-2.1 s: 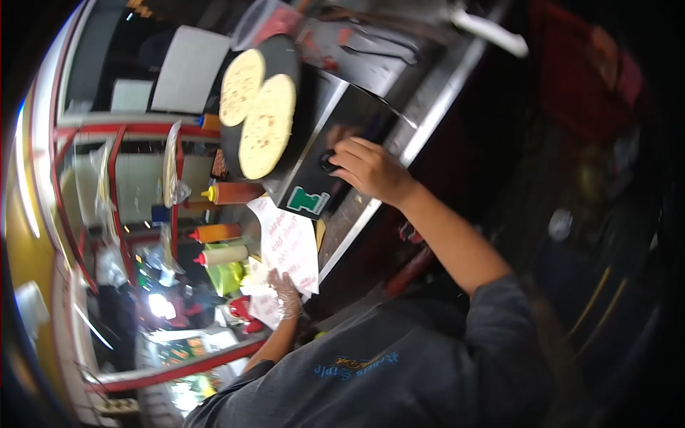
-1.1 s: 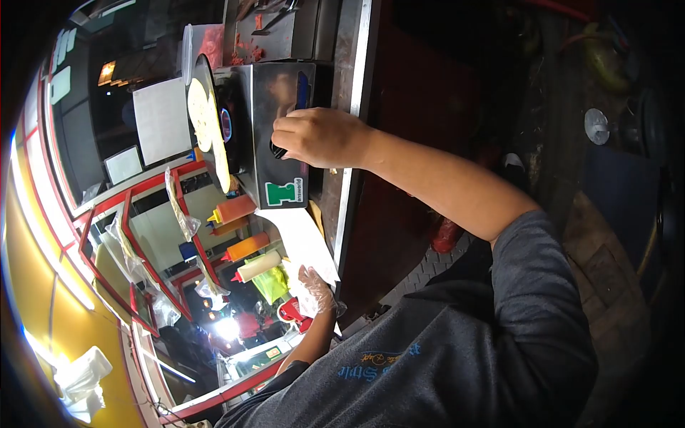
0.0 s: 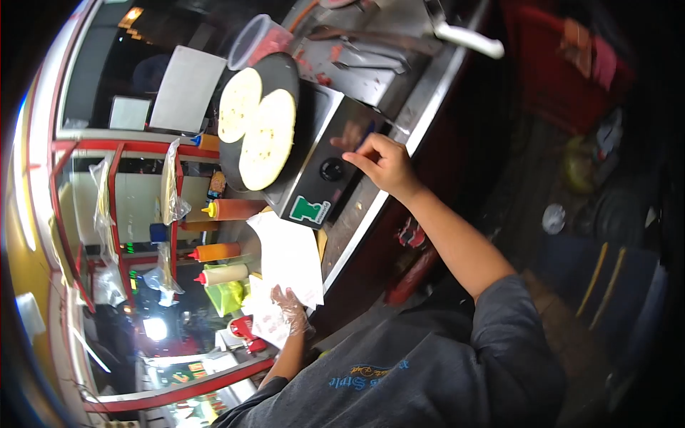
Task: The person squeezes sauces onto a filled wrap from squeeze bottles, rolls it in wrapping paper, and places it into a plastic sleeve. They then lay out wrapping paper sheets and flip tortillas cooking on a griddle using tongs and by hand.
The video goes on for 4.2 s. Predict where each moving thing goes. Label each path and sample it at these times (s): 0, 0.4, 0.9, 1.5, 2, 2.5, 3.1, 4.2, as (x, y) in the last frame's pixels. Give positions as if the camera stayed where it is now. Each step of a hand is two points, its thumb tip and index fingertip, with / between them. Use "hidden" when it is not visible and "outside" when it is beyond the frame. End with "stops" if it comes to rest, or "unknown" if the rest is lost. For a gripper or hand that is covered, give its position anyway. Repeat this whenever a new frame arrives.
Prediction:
metal tongs: (370, 60) (350, 60) (288, 51) (258, 48) (248, 119) (287, 110) (188, 79) (248, 63)
toasted tortilla: (268, 139) (268, 139) (268, 139) (268, 139) (242, 140) (275, 130) stops
toasted tortilla: (239, 104) (239, 104) (239, 104) (239, 104) (239, 104) (239, 104) (187, 108) (223, 103)
right hand: (349, 153)/(360, 154) (360, 74)/(360, 48) (287, 29)/(265, 34) (254, 45)/(244, 45) (252, 118)/(239, 110) (279, 111)/(281, 101) (190, 73)/(193, 71) (253, 54)/(237, 51)

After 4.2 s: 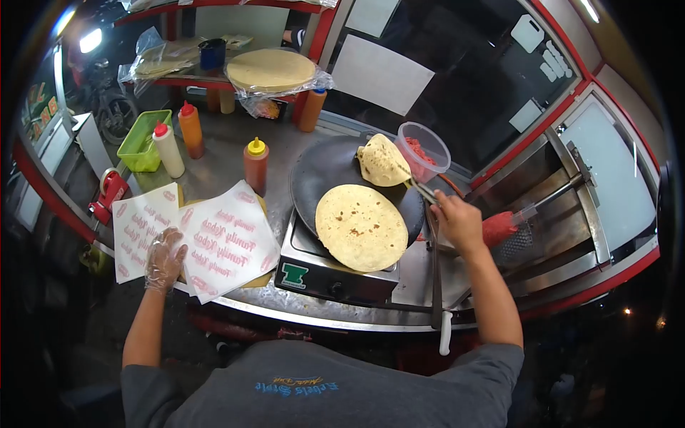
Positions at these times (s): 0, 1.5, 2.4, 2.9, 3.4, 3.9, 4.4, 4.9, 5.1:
metal tongs: (421, 188) (399, 166) (375, 224) (354, 230) (398, 240) (394, 248) (412, 223) (370, 230) (359, 249)
toasted tortilla: (361, 227) (361, 227) (316, 209) (333, 210) (354, 206) stops
toasted tortilla: (383, 160) (352, 158) stops
right hand: (434, 209)/(439, 193) (404, 193)/(410, 181) (417, 238)/(402, 221) (394, 250)/(387, 231) (408, 257)/(419, 241) (405, 266)/(413, 252) (403, 257)/(414, 241) (373, 261)/(383, 245) (368, 268)/(379, 251)

